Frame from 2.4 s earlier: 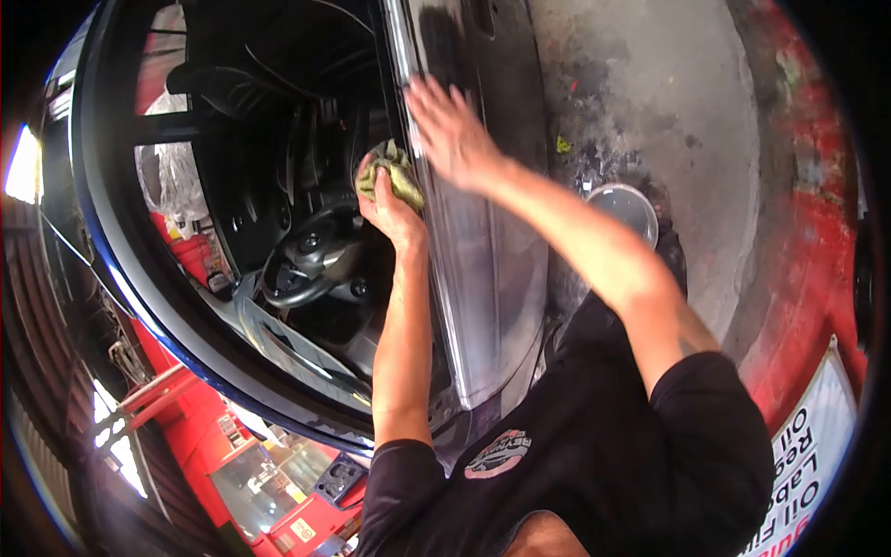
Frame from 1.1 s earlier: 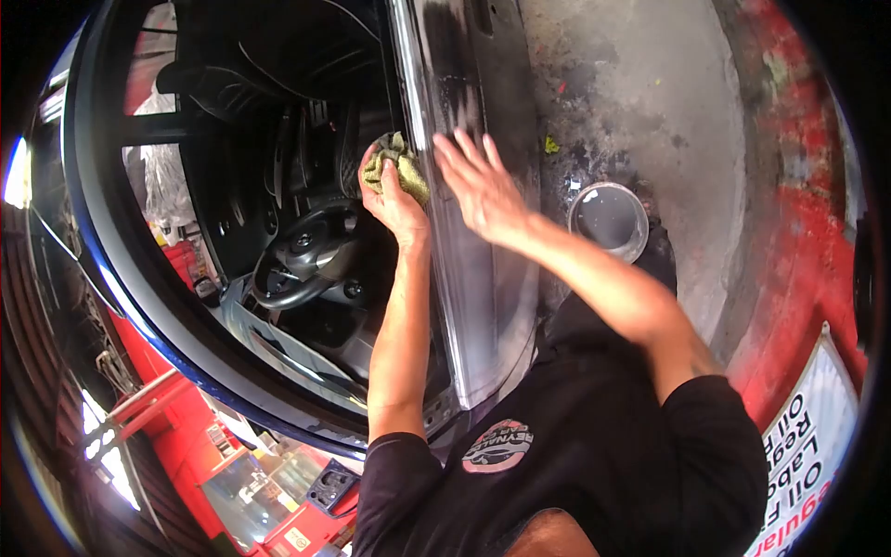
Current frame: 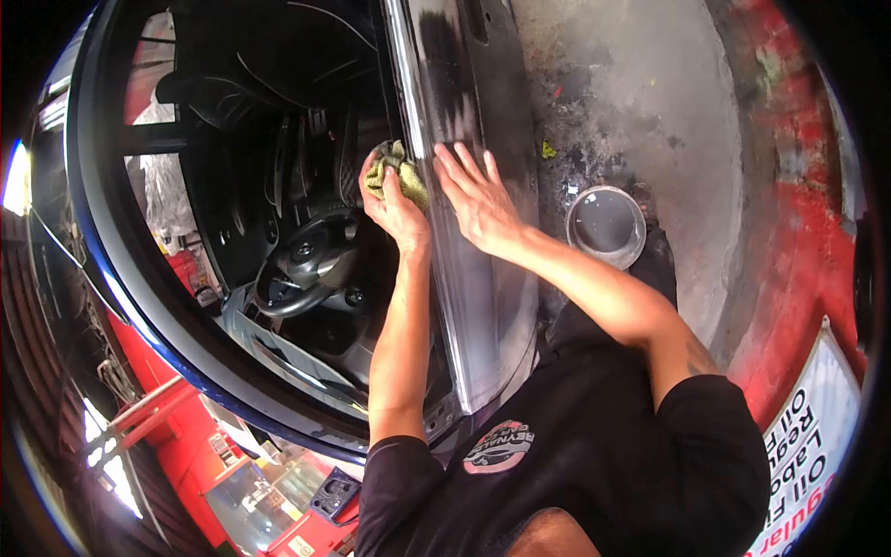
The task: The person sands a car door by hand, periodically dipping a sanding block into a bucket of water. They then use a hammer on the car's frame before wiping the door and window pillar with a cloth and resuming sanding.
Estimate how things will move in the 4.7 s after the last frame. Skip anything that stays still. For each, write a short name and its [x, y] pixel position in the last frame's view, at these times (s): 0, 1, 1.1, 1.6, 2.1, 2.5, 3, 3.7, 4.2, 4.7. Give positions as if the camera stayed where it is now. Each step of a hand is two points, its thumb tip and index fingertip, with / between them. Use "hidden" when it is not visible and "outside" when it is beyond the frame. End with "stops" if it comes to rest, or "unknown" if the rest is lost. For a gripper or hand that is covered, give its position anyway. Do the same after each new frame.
yellow-green cloth: [397, 173] [448, 203] [443, 222] [454, 233] [456, 211] [453, 220] [443, 204] stops
dark sandpaper sanding block: [454, 159] hidden hidden hidden hidden hidden hidden hidden hidden outside
left hand: [389, 169]/[377, 152] [454, 221]/[444, 202] [454, 242]/[444, 219] [466, 244]/[454, 220] [471, 238]/[450, 216] [464, 239]/[448, 217] [456, 225]/[445, 204] [460, 224]/[447, 204] stops
right hand: [454, 182]/[436, 143] [434, 91]/[415, 54] [431, 104]/[418, 70] [448, 163]/[430, 125] [441, 145]/[419, 116] [439, 148]/[418, 113] [436, 80]/[413, 46] [396, 71]/[398, 34] [397, 51]/[397, 14] [388, 28]/outside

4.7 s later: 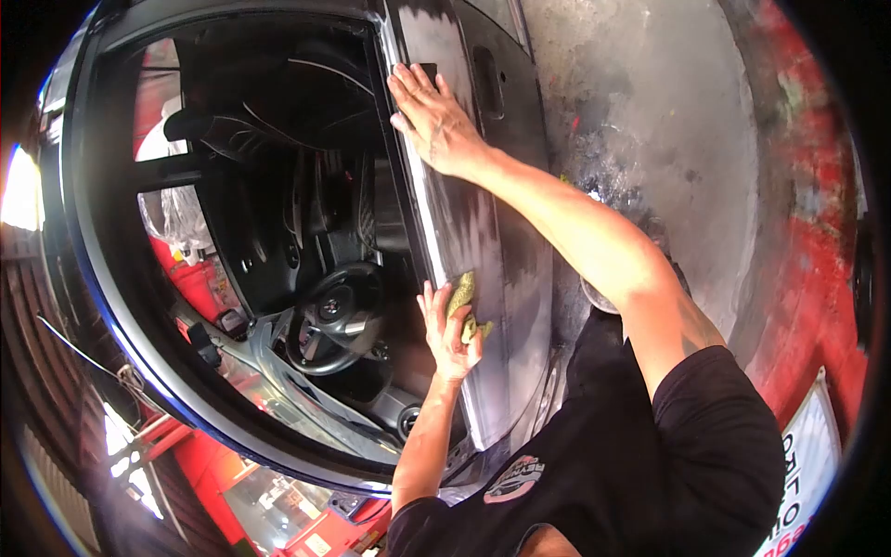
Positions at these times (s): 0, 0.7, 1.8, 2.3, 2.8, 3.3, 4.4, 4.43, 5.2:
dark sandpaper sanding block: [423, 79] [431, 74] hidden hidden [415, 81] hidden [434, 111] [435, 113] [454, 169]
right hand: [400, 131]/[399, 88] [418, 126]/[403, 89] [409, 85]/[397, 50] [389, 59]/[382, 25] [408, 116]/[389, 83] [406, 113]/[399, 68] [416, 143]/[404, 101] [423, 160]/[409, 119] [424, 163]/[420, 120]

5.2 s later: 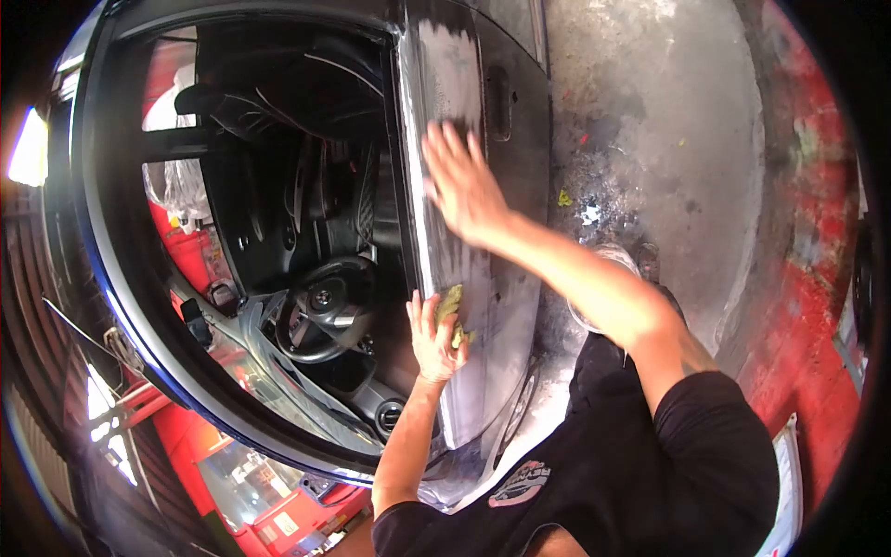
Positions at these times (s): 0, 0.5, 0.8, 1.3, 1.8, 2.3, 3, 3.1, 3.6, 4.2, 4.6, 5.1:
yellow-green cloth: [452, 313] [452, 317] [450, 319] [448, 328] [457, 278] [449, 37] [469, 325] [461, 326] [444, 336] stops
dark sandpaper sanding block: [454, 190] [461, 225] hidden hidden hidden [737, 334] hidden hidden hidden hidden hidden hidden
left hand: [465, 334]/[454, 314] [460, 335]/[454, 316] [458, 338]/[452, 321] [455, 337]/[452, 323] [460, 282]/[455, 262] [448, 25]/[444, 5] [465, 344]/[468, 323] [463, 347]/[462, 327] [451, 352]/[445, 334] stops
right hand: [426, 182]/[427, 139] [438, 253]/[435, 213] [429, 211]/[430, 171] [438, 276]/[438, 240] [531, 224]/[531, 195] [743, 323]/[743, 316] [509, 238]/[506, 203] [471, 232]/[460, 198] [449, 251]/[436, 221] [455, 271]/[437, 242] [454, 266]/[438, 235] [446, 246]/[434, 213]

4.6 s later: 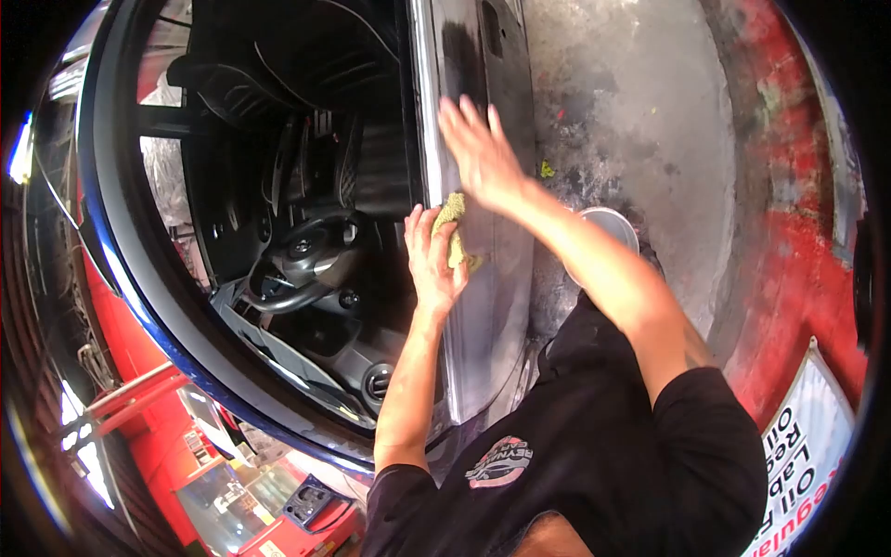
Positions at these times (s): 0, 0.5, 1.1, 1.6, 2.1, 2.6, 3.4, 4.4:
yellow-green cloth: [452, 230] [452, 234] [453, 237] [455, 240] [455, 242] [454, 234] [459, 223] [463, 182]
dark sandpaper sanding block: hidden hidden hidden [454, 134] [456, 156] hidden hidden hidden
left hand: [460, 250]/[454, 222] [459, 251]/[453, 223] [463, 249]/[455, 222] [463, 244]/[455, 224] [466, 245]/[457, 226] [463, 252]/[455, 229] [468, 245]/[461, 206] [470, 201]/[463, 171]
right hand: [460, 145]/[444, 108] [453, 119]/[441, 85] [455, 177]/[447, 138] [443, 178]/[437, 133] [444, 195]/[441, 150] [461, 137]/[445, 99] [460, 97]/[440, 62] [452, 10]/outside

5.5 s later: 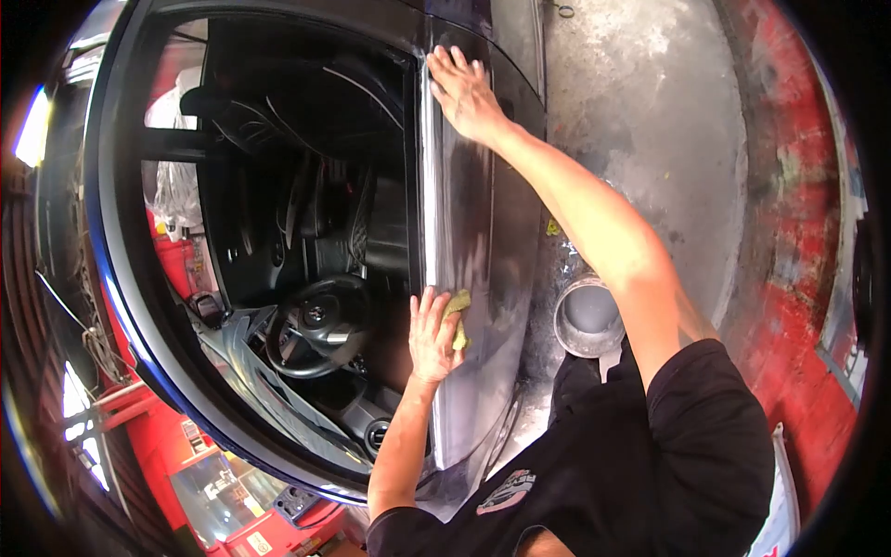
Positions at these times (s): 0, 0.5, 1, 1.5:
dark sandpaper sanding block: [454, 64] [459, 93] [459, 83] [461, 71]
right hand: [432, 103]/[431, 68] [444, 128]/[436, 93] [451, 111]/[436, 78] [449, 111]/[444, 70]

